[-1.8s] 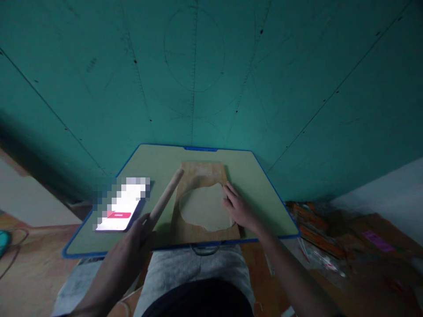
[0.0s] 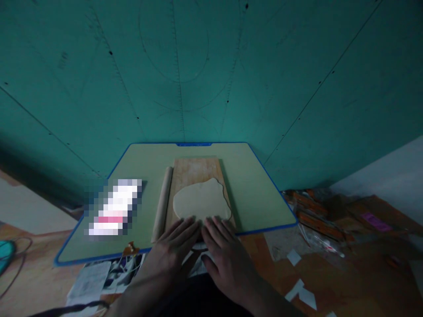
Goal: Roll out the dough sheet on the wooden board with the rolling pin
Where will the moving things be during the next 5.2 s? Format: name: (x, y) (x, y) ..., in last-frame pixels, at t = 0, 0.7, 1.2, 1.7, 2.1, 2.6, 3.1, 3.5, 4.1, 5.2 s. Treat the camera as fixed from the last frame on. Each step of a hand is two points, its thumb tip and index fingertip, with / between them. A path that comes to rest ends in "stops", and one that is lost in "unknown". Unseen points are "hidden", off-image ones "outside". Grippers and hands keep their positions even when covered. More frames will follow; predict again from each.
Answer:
wooden rolling pin: (163, 203) (163, 200) (158, 200) (151, 191) (192, 198) (195, 210) (195, 207) (194, 210) (191, 211) (191, 220)
left hand: (195, 248)/(207, 228) (173, 227)/(176, 211) (155, 219)/(162, 205) (142, 206)/(144, 191) (179, 201)/(186, 198) (179, 203)/(178, 189) (185, 201)/(180, 187) (186, 209)/(180, 191) (188, 222)/(178, 194) (188, 240)/(179, 206)
right hand: (202, 256)/(199, 228) (203, 256)/(193, 235) (251, 214)/(231, 206) (237, 195)/(222, 194) (210, 182)/(207, 178) (208, 219)/(206, 198) (206, 218)/(207, 195) (204, 224)/(206, 197) (199, 237)/(205, 204) (195, 262)/(200, 212)

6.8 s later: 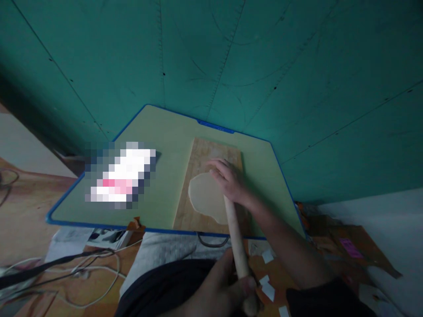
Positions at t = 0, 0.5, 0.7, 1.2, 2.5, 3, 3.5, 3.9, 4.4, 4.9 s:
wooden rolling pin: (233, 225) (236, 221) (235, 223) (237, 222) (229, 232) (204, 215) (207, 198) (206, 191) (207, 178) (209, 192)
left hand: (258, 280)/(251, 261) (269, 263)/(262, 264) (268, 275)/(268, 279) (270, 276)/(268, 280) (263, 293)/(254, 291) (181, 228)/(188, 219) (202, 189)/(193, 175) (197, 179)/(194, 167) (195, 157)/(195, 153) (204, 186)/(200, 169)
right hand: (210, 171)/(203, 166) (208, 169)/(202, 165) (204, 170)/(197, 163) (215, 171)/(204, 162) (205, 179)/(197, 165) (239, 195)/(229, 181) (231, 184)/(229, 168) (230, 176)/(228, 163) (228, 157)/(224, 153) (226, 178)/(222, 175)

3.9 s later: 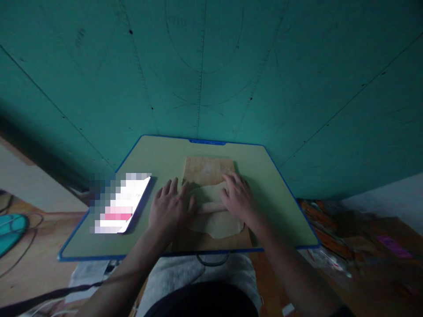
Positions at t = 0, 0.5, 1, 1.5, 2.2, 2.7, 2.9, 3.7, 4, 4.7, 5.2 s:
wooden rolling pin: (204, 208) (204, 194) (206, 208) (203, 215) (199, 217) (198, 223) (200, 211) (204, 202) (206, 211) stops
left hand: (192, 197)/(189, 186) (189, 176)/(189, 172) (200, 203)/(194, 187) (202, 217)/(197, 201) (216, 222)/(211, 201) (222, 243)/(217, 216) (224, 231)/(216, 198) (215, 209)/(207, 196) (223, 243)/(212, 206) (201, 226)/(198, 203) (201, 223)/(199, 202)
right hand: (225, 189)/(222, 176) (220, 170)/(217, 167) (221, 192)/(217, 189) (222, 205)/(216, 197) (214, 206)/(212, 191) (216, 220)/(214, 199) (213, 210)/(212, 192) (210, 200)/(212, 188) (210, 228)/(209, 202) (213, 227)/(216, 201) (208, 229)/(216, 200)

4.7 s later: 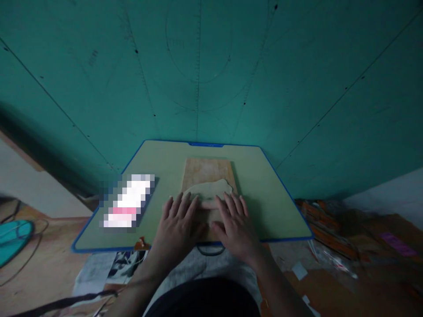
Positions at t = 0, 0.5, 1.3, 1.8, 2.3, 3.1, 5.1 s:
wooden rolling pin: (206, 204) (205, 204) (205, 203) (202, 203) (201, 203) (203, 206) (205, 187)
left hand: (201, 221)/(198, 200) (201, 218)/(199, 198) (197, 218)/(199, 199) (187, 215)/(188, 196) (194, 216)/(187, 195) (186, 231)/(188, 205) (199, 182)/(197, 179)
right hand: (212, 222)/(215, 198) (208, 224)/(214, 197) (209, 226)/(214, 197) (214, 220)/(214, 197) (211, 219)/(214, 196) (229, 229)/(221, 201) (220, 179)/(220, 171)

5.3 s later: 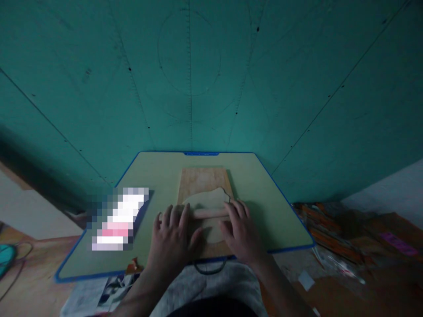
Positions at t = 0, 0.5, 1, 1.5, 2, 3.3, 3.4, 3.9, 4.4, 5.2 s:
left hand: (199, 224)/(189, 205) (189, 225)/(190, 206) (177, 220)/(171, 205) (171, 223)/(174, 204) (175, 224)/(178, 208) (175, 222)/(176, 208) (175, 222)/(176, 209) (174, 223)/(178, 210) (169, 228)/(178, 210) (175, 224)/(179, 212)
right hand: (220, 218)/(220, 200) (226, 221)/(231, 198) (229, 218)/(229, 198) (233, 217)/(230, 201) (237, 217)/(229, 205) stops

